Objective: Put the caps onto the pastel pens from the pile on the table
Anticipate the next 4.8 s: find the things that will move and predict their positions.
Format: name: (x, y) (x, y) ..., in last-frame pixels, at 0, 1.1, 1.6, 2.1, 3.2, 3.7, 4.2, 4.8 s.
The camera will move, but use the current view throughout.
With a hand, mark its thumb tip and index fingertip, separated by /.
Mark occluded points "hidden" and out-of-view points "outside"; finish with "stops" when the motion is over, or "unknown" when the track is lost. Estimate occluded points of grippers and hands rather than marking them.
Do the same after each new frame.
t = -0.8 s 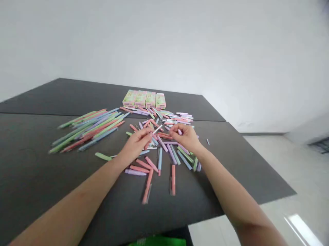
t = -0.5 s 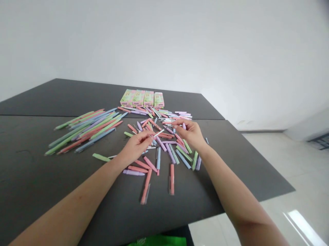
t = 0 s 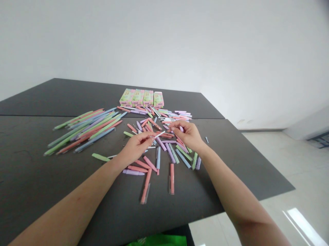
purple pen cap: (181, 128) (180, 130) (182, 129) (182, 130) (179, 129) (182, 126) (175, 125) (176, 125)
right hand: (172, 129)/(169, 128) (170, 131)/(167, 131) (172, 129)/(170, 128) (172, 130)/(169, 130) (170, 132)/(168, 127) (185, 116)/(181, 121) (182, 118)/(178, 122) (182, 118)/(178, 122)

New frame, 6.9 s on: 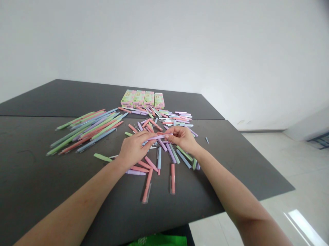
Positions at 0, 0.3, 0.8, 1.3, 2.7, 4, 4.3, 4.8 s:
right hand: (164, 137)/(165, 136) (163, 135)/(166, 138) (164, 133)/(169, 143) (165, 136)/(166, 138) (165, 133)/(168, 144) (164, 135)/(168, 146) (164, 141)/(163, 138) (162, 140)/(163, 139)

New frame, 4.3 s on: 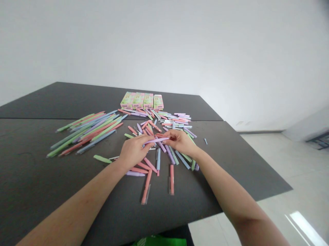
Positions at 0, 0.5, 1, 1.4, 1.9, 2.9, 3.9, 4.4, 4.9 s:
purple pen body with white refill: (150, 142) (150, 141) (139, 131) (105, 125) (95, 128) hidden hidden hidden hidden
purple pen cap: (161, 139) (160, 140) (149, 126) (117, 119) (105, 121) hidden hidden hidden hidden
left hand: (153, 142)/(155, 139) (152, 141)/(154, 139) (138, 133)/(142, 128) (105, 127)/(109, 120) (95, 131)/(95, 125) (104, 135)/(99, 130) (100, 136)/(98, 132) (104, 136)/(100, 127) (112, 134)/(111, 126)
right hand: (163, 142)/(163, 140) (161, 141)/(163, 140) (156, 134)/(153, 134) (120, 134)/(120, 132) (117, 132)/(118, 131) (118, 133)/(115, 129) (120, 131)/(118, 132) (137, 130)/(133, 131) (167, 131)/(165, 131)

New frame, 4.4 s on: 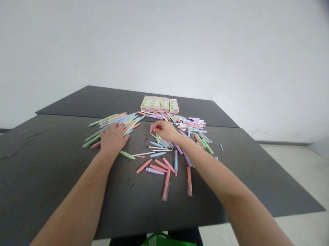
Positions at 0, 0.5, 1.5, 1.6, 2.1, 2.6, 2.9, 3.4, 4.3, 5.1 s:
thin white pen refill: (144, 154) (144, 154) (157, 148) (158, 148) (163, 142) (164, 140) (164, 140) (164, 140) (165, 138) (161, 139)
left hand: (128, 134)/(125, 126) (135, 132)/(134, 125) (154, 147)/(154, 150) (155, 146)/(154, 151) (157, 142)/(156, 144) (159, 142)/(158, 144) (159, 142)/(158, 143) (159, 142)/(159, 143) (159, 144)/(164, 142) (156, 143)/(158, 144)
right hand: (156, 130)/(153, 131) (184, 134)/(182, 133) (187, 140)/(185, 138) (189, 139)/(185, 137) (196, 136)/(194, 134) (190, 143)/(187, 141) (202, 131)/(198, 130) (203, 136)/(199, 134) (206, 130)/(198, 128) (190, 140)/(191, 142)

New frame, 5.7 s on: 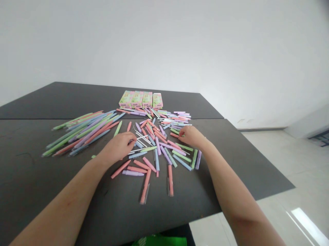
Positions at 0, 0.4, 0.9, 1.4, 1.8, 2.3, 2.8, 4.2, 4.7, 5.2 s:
pink pen barrel: (175, 135) (176, 135) (160, 135) (155, 140) (152, 139) (133, 127) (129, 125) (139, 129) (143, 137) (146, 141)
thin white pen refill: hidden hidden hidden hidden hidden hidden hidden (155, 127) (158, 133) (154, 138)
left hand: (135, 140)/(137, 143) (136, 138)/(138, 140) (152, 142)/(154, 128) (148, 136)/(150, 135) (147, 135)/(147, 133) (135, 130)/(133, 118) (133, 128)/(131, 120) (144, 134)/(147, 126) (146, 138)/(154, 133) (149, 142)/(156, 138)
right hand: (180, 137)/(180, 139) (182, 138)/(182, 138) (165, 141)/(164, 139) (162, 148)/(156, 142) (161, 148)/(155, 141) (161, 139)/(157, 139) (148, 142)/(149, 142) (166, 129)/(163, 131) (163, 133)/(160, 132) (158, 137)/(159, 137)

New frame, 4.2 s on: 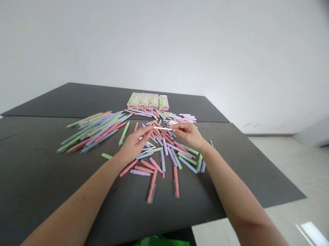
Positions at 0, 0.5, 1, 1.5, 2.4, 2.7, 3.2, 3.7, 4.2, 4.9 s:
pink pen barrel: (147, 130) (150, 138) (153, 142) (147, 134) (128, 123) (130, 125) (142, 134) (147, 140) (147, 140) (150, 142)
thin white pen refill: (162, 128) (165, 134) (161, 139) (157, 128) (135, 115) (137, 116) (152, 128) (160, 136) (160, 136) (160, 139)
left hand: (151, 135)/(154, 127) (154, 139)/(160, 134) (156, 143)/(162, 139) (150, 135)/(154, 130) (131, 124)/(135, 119) (133, 125)/(136, 121) (148, 134)/(150, 131) (153, 140)/(155, 140) (153, 140)/(155, 141) (156, 145)/(161, 140)
right hand: (173, 131)/(170, 133) (170, 134)/(166, 133) (165, 138)/(165, 138) (163, 127)/(161, 129) (141, 128)/(139, 129) (144, 127)/(142, 129) (168, 125)/(165, 124) (167, 134)/(166, 132) (167, 135)/(166, 134) (165, 139)/(165, 136)

